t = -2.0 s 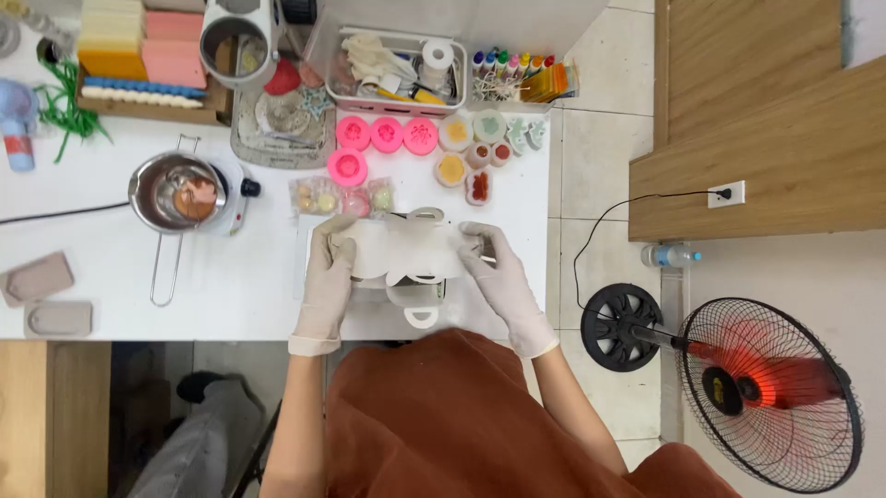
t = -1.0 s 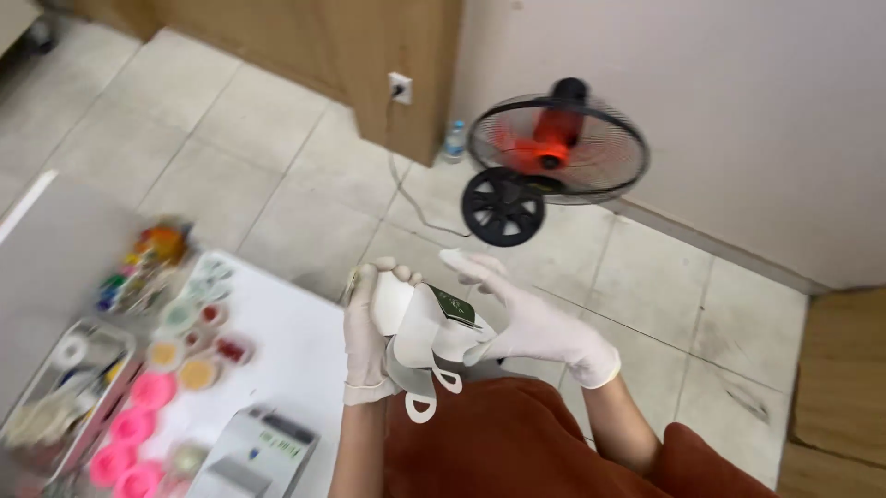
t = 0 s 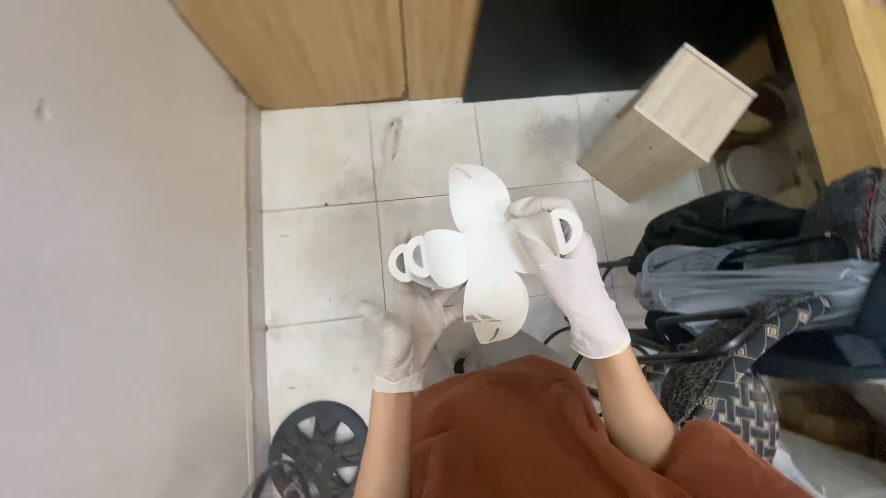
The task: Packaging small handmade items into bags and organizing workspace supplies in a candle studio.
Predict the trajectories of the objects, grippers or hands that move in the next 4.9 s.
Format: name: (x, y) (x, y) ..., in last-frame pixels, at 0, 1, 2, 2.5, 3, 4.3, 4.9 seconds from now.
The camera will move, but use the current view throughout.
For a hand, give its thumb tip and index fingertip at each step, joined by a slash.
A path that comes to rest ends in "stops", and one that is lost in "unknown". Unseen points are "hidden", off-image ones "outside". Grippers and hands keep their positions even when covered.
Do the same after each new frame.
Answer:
white and green petal-shaped paper box blanks: (487, 253) (763, 215) outside outside outside outside outside
left hand: (357, 309)/(408, 232) (718, 189)/(714, 185) outside outside outside outside outside
right hand: (519, 235)/(521, 216) (808, 249)/(799, 236) outside outside outside outside outside

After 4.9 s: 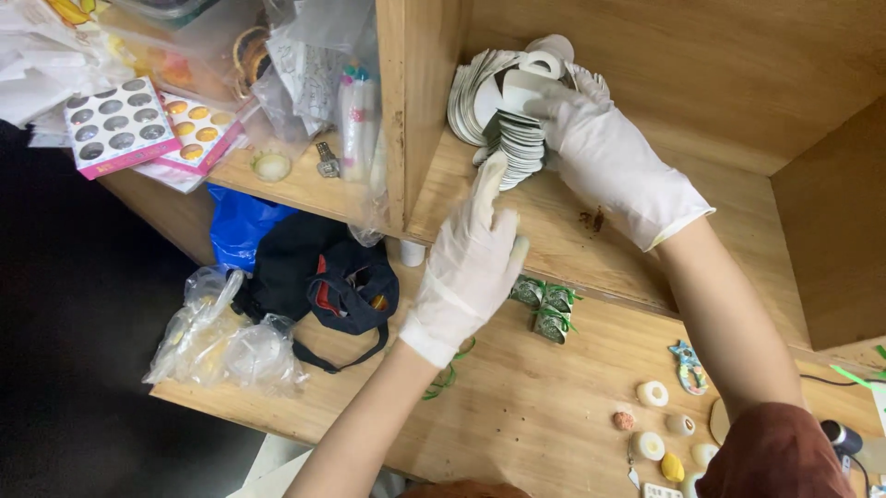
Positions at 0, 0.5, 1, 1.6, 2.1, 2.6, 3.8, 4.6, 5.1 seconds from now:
white and green petal-shaped paper box blanks: (523, 94) (513, 108) hidden hidden hidden hidden hidden hidden hidden
left hand: (525, 248)/(511, 230) outside outside outside unknown
right hand: (572, 156)/(553, 136) (513, 130)/(492, 120) (413, 273)/(395, 264) (352, 475)/(341, 454) unknown

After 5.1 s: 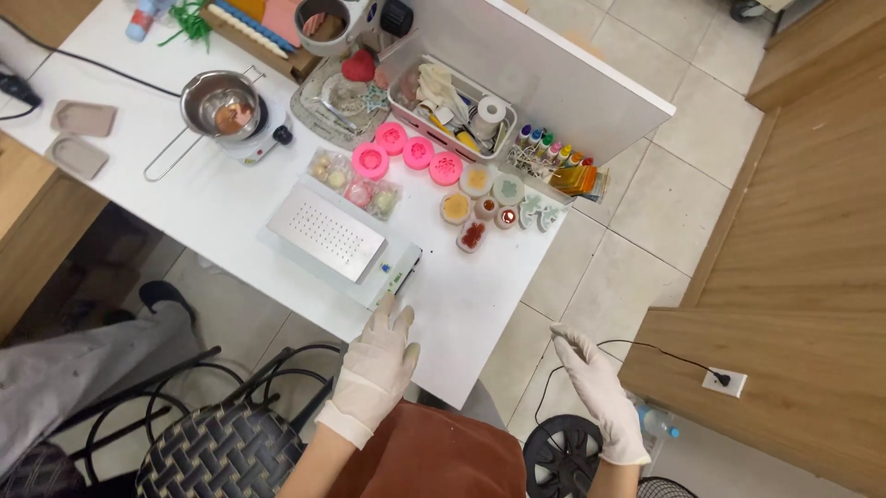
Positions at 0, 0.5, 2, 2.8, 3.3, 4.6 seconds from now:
clear plastic bag with black print: (383, 201) (383, 201) hidden (395, 183) (391, 199) (388, 192)
small pale green flower candle: (383, 201) (383, 201) hidden (395, 183) (391, 200) (389, 193)
left hand: (413, 351)/(407, 311) (354, 278)/(345, 272) (368, 274)/(376, 265) (360, 263)/(365, 264) (361, 245)/(363, 245) (340, 263)/(354, 255)
right hand: (557, 344)/(553, 330) (415, 248)/(422, 243) (421, 214)/(446, 198) (392, 184)/(436, 187) (380, 195)/(428, 189) (388, 195)/(417, 192)

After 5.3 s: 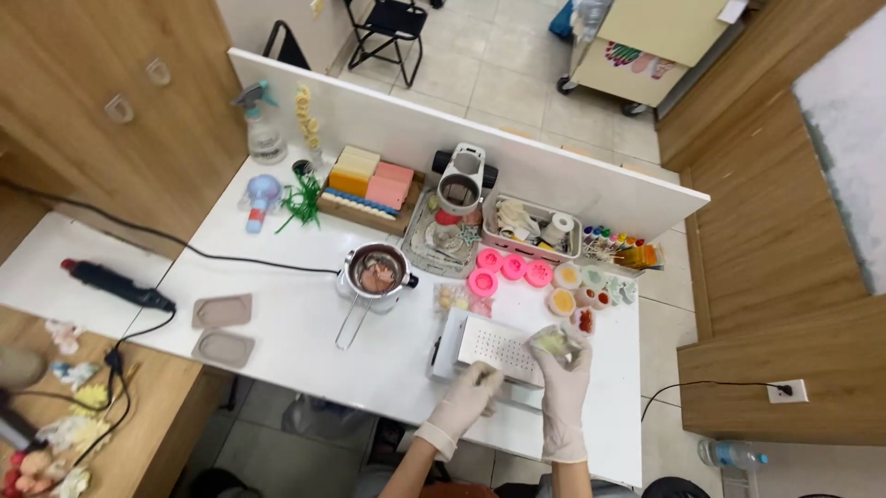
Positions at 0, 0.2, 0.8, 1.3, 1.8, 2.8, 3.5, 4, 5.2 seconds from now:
clear plastic bag with black print: (554, 343) (564, 342) (489, 344) (488, 360) (475, 374) (524, 389) (501, 359) (529, 375) (458, 395)
small pale green flower candle: (551, 342) hidden hidden hidden hidden (522, 386) (486, 345) (523, 376) (561, 412)
left hand: (503, 384)/(500, 384) (488, 344)/(513, 344) (477, 355)/(458, 301) (500, 381)/(479, 330) (468, 357)/(460, 352) (483, 366)/(498, 367) (505, 362)/(483, 299) (523, 367)/(499, 305) (443, 379)/(441, 353)
right hand: (536, 349)/(563, 327) (541, 352)/(581, 332) (492, 387)/(518, 352) (509, 377)/(525, 338) (514, 381)/(515, 366) (560, 393)/(561, 380) (550, 413)/(531, 389) (542, 394)/(521, 365) (546, 427)/(572, 395)

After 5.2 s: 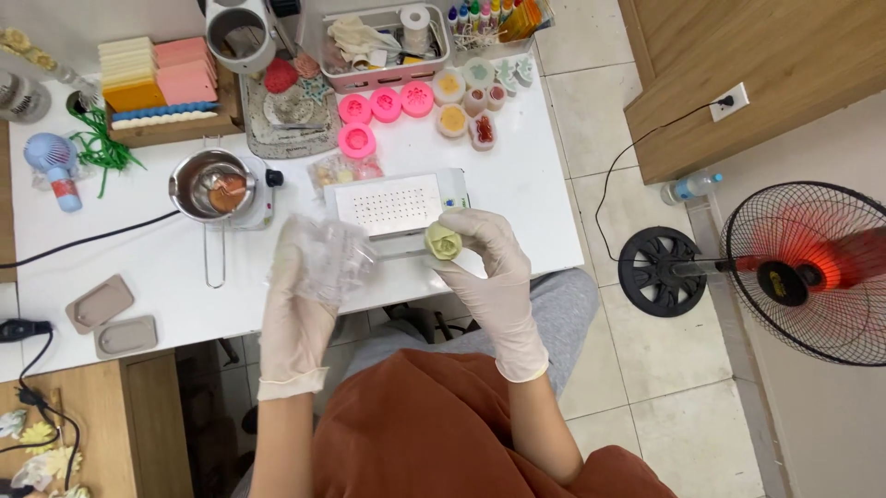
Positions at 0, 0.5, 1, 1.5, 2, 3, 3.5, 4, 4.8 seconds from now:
clear plastic bag with black print: (327, 259) (347, 272) (350, 274) (329, 263) (313, 218) (434, 256) (433, 243) (446, 224) (449, 237)
small pale green flower candle: (443, 241) (342, 106) (271, 50) (263, 37) (253, 74) stops
left hand: (286, 251)/(296, 218) (324, 266)/(342, 248) (339, 264)/(341, 244) (322, 256)/(323, 232) (291, 202)/(310, 188) (405, 224)/(408, 228) (394, 246)/(410, 251) (411, 267)/(413, 272) (411, 267)/(415, 262)
right hand: (429, 263)/(446, 219) (351, 128)/(350, 99) (279, 69)/(288, 44) (272, 59)/(286, 29) (316, 79)/(319, 67) (465, 215)/(470, 220) (480, 204)/(470, 215) (496, 200)/(480, 211) (512, 201)/(488, 198)

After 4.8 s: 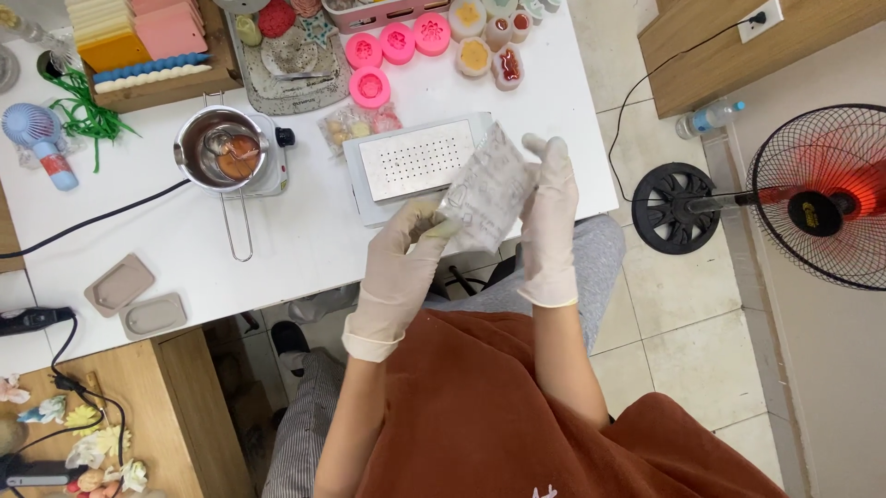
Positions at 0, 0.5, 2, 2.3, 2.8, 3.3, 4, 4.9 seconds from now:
clear plastic bag with black print: (487, 191) (466, 205) (423, 201) (413, 286) (393, 264) (376, 222) (341, 209) (351, 221)
left hand: (452, 225)/(454, 220) (406, 204)/(404, 195) (401, 207)/(390, 182) (401, 260)/(408, 255) (376, 255)/(370, 249) (371, 225)/(360, 207) (373, 224)/(362, 192) (367, 85)/(343, 50)
right hand: (554, 147)/(524, 146) (504, 161)/(489, 168) (468, 172)/(458, 166) (438, 243)/(433, 222) (417, 246)/(418, 248) (399, 228)/(401, 234) (456, 246)/(450, 254) (533, 216)/(520, 210)

